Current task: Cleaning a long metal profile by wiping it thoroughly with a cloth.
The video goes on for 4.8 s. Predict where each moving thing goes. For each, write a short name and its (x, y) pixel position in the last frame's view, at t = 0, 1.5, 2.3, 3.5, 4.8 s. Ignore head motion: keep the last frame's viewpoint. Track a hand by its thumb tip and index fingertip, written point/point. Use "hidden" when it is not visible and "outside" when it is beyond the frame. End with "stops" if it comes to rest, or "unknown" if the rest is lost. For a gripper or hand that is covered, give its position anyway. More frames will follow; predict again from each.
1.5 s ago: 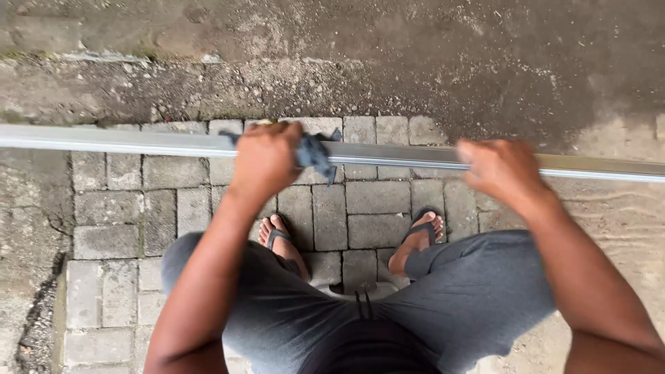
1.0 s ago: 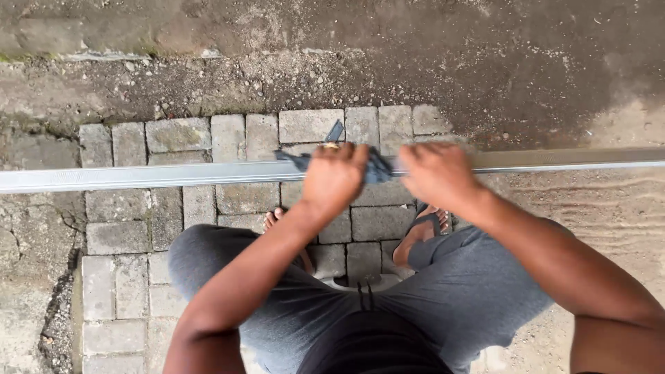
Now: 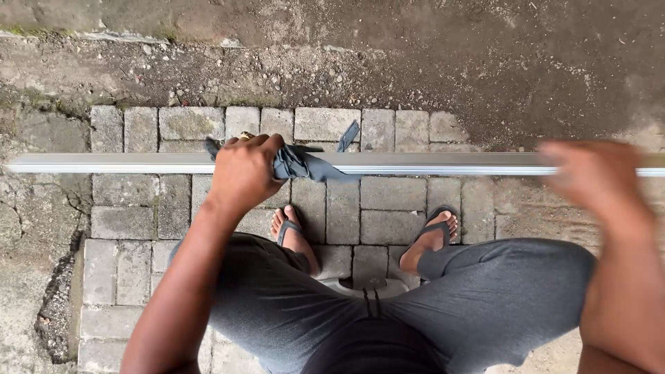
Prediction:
long silver metal profile: (384, 164) (441, 170) (428, 205) (484, 170) (487, 169)
blue-grey cloth: (296, 163) (346, 173) (253, 213) (414, 168) (354, 164)
left hand: (278, 178)/(272, 157) (320, 175)/(316, 178) (248, 232)/(235, 201) (402, 156)/(406, 153) (336, 156)/(345, 150)
right hand: (552, 177)/(541, 147) (422, 173)/(407, 160) (395, 208)/(386, 195) (442, 178)/(433, 157) (447, 175)/(437, 160)

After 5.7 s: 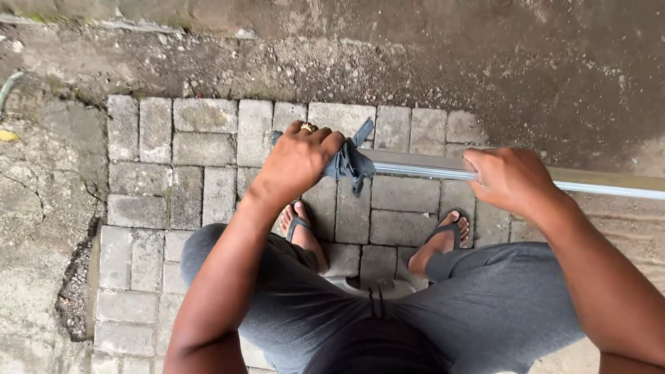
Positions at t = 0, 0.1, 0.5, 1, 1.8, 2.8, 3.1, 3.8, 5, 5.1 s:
long silver metal profile: (499, 173) (503, 172) (510, 163) (517, 167) (508, 169) (512, 159) (515, 156) (510, 159) (521, 162) (525, 163)
blue-grey cloth: (345, 161) (345, 159) (280, 148) (373, 149) (395, 166) (366, 171) (367, 167) (343, 150) (398, 154) (370, 151)
left hand: (313, 149)/(332, 144) (315, 145)/(332, 141) (284, 137)/(285, 140) (320, 135)/(336, 126) (395, 182)/(412, 150) (322, 161)/(347, 157) (324, 163)/(348, 158) (295, 151)/(316, 128) (374, 179)/(389, 135) (344, 168)/(357, 123)
right hand: (476, 182)/(486, 178) (476, 181)/(485, 177) (452, 179)/(481, 159) (461, 171)/(482, 160) (449, 165)/(459, 160) (446, 164)/(462, 150) (444, 165)/(459, 147) (440, 165)/(454, 146) (432, 165)/(439, 149) (435, 163)/(443, 149)

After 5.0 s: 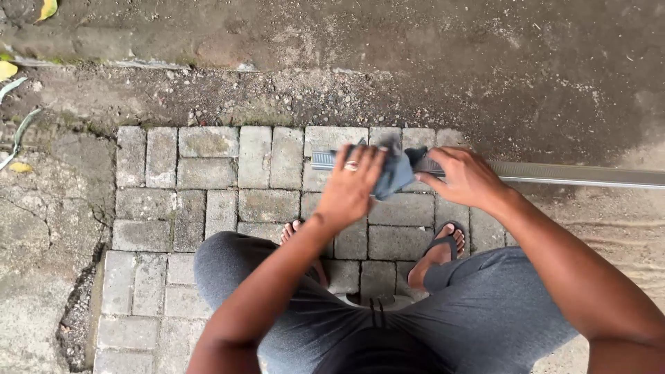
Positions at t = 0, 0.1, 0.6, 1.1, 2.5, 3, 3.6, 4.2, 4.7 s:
long silver metal profile: (504, 171) (507, 171) (512, 177) (510, 178) (521, 170) (504, 168) (483, 175) (504, 177) (497, 177)
blue-grey cloth: (391, 168) (364, 167) (350, 179) (290, 155) (363, 173) (362, 174) (356, 163) (355, 151) (440, 152)
left hand: (369, 193)/(381, 151) (341, 183)/(351, 141) (318, 165)/(335, 152) (269, 158)/(273, 141) (322, 153)/(345, 134) (328, 141)/(349, 127) (330, 151)/(337, 123) (320, 152)/(319, 119) (295, 150)/(295, 115)
right hand: (422, 177)/(428, 163) (425, 175)/(432, 163) (428, 172)/(441, 170) (432, 171)/(443, 173) (421, 170)/(437, 157) (382, 214)/(394, 181) (338, 185)/(349, 174) (358, 141)/(362, 145) (451, 153)/(446, 156)

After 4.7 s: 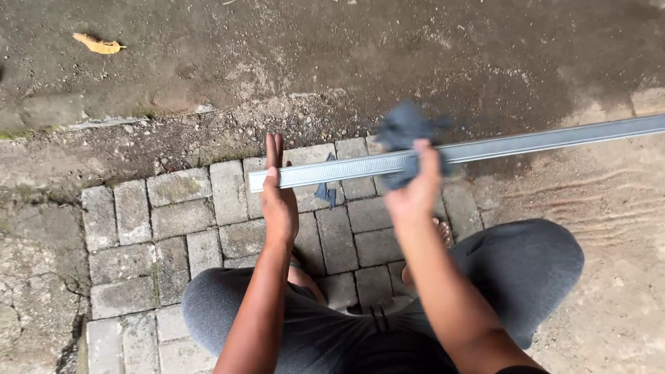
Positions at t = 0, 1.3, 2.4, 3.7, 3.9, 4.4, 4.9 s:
long silver metal profile: (462, 153) (387, 171) (344, 176) (320, 174) (312, 178) (306, 184) (350, 168)
blue-grey cloth: (407, 143) (382, 157) (409, 176) (367, 176) (406, 170) (317, 180) (251, 161)
left hand: (273, 168)/(266, 135) (236, 174)/(244, 192) (236, 169)/(257, 168) (174, 210)/(217, 136) (183, 207)/(232, 131) (221, 176)/(231, 141) (233, 173)/(238, 144)
right hand: (417, 142)/(414, 146) (412, 141)/(404, 146) (431, 158)/(419, 159) (373, 168)/(362, 146) (403, 167)/(395, 145) (326, 174)/(318, 160) (261, 177)/(264, 174)

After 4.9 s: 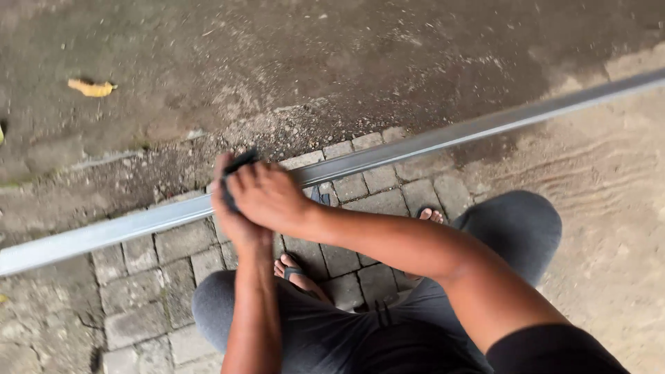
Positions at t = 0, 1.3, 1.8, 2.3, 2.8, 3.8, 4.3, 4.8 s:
long silver metal profile: (332, 168) (341, 178) (332, 186) (316, 190) (309, 190) (295, 198) stops
blue-grey cloth: (237, 171) (367, 167) (288, 193) (385, 171) (376, 166) (274, 197) (399, 167) (368, 170)
left hand: (222, 184)/(225, 158) (223, 199)/(225, 193) (214, 203)/(229, 209) (194, 202)/(208, 214) (168, 207)/(177, 221) (241, 185)/(256, 180) (221, 196)/(221, 170) (229, 204)/(238, 204)
right hand: (248, 185)/(251, 182) (393, 174)/(383, 156) (304, 193)/(304, 188) (398, 183)/(390, 157) (391, 184)/(381, 154) (292, 212)/(281, 196) (411, 182)/(404, 158) (388, 186)/(381, 163)

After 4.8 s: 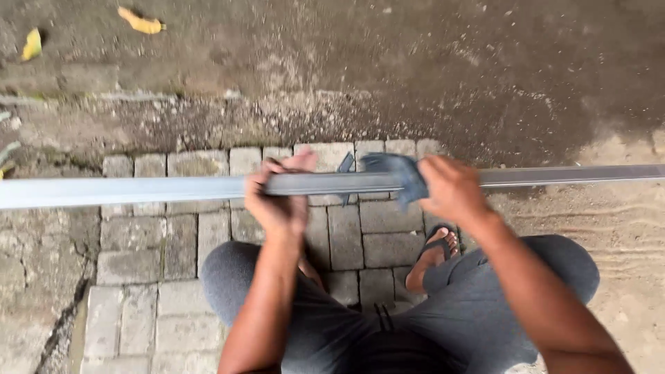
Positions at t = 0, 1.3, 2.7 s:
long silver metal profile: (332, 183) (347, 185) (356, 192)
blue-grey cloth: (403, 176) (389, 177) (401, 185)
left hand: (268, 174)/(277, 176) (253, 168)/(255, 186) (236, 176)/(236, 189)
right hand: (418, 197)/(419, 173) (405, 198)/(405, 173) (413, 203)/(410, 181)

